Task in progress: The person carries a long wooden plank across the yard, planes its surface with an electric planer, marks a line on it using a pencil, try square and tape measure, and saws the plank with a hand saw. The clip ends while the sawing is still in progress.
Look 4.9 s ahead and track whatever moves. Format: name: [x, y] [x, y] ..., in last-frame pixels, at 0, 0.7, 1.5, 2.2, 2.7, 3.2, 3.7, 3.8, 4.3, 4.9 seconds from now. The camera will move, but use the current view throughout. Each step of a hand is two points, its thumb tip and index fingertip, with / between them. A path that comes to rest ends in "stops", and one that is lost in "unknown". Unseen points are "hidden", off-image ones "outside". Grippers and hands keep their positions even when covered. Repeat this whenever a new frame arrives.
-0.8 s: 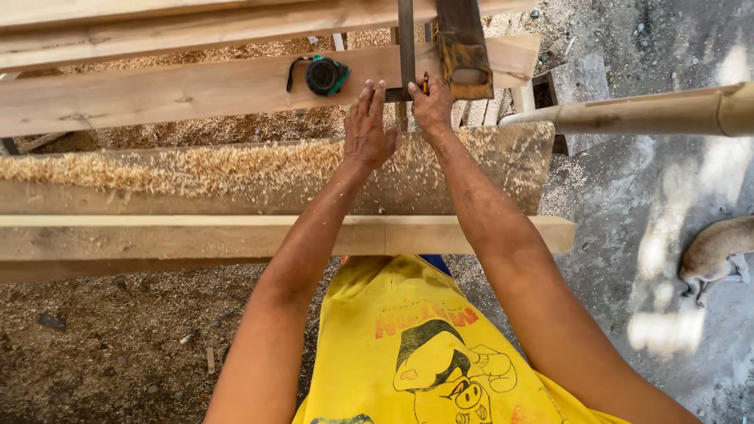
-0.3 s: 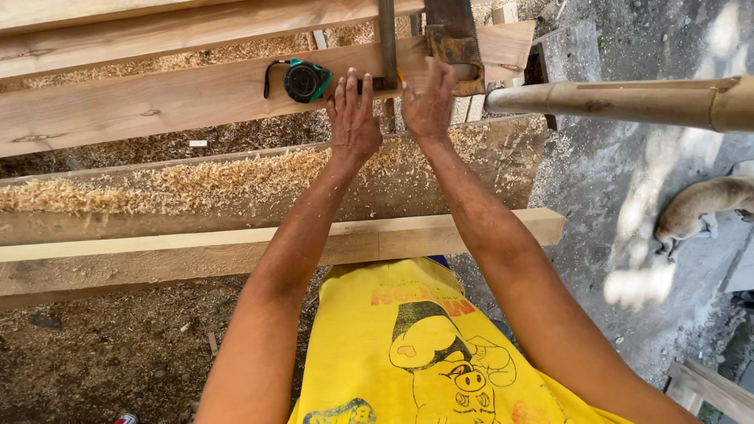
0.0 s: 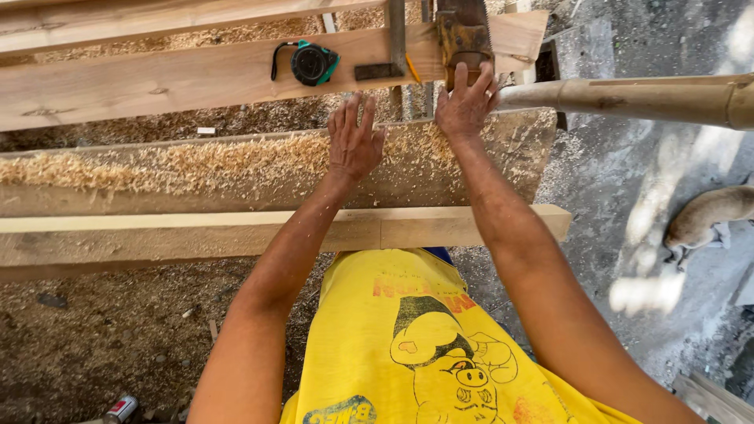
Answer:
hand saw with wooden handle: [464, 38] [469, 197] [578, 208] [609, 261] [609, 263] [604, 267] [611, 274] [607, 273] [614, 278] [606, 314]
long narrow wooden plank: [269, 234] [314, 230] [421, 239] [491, 238] [495, 233] [507, 244] stops
left hand: [385, 129]/[372, 91] [373, 230]/[371, 180] [484, 224]/[499, 192] [539, 222]/[527, 183] [530, 227]/[538, 183] [568, 196]/[531, 201] stops
right hand: [441, 77]/[463, 44] [448, 192]/[455, 193] [538, 230]/[536, 237] [559, 288]/[569, 284] [563, 286]/[567, 283] [575, 291]/[571, 290] [580, 296]/[587, 274] [577, 295]/[583, 273] [582, 300]/[588, 279] [585, 344]/[590, 320]

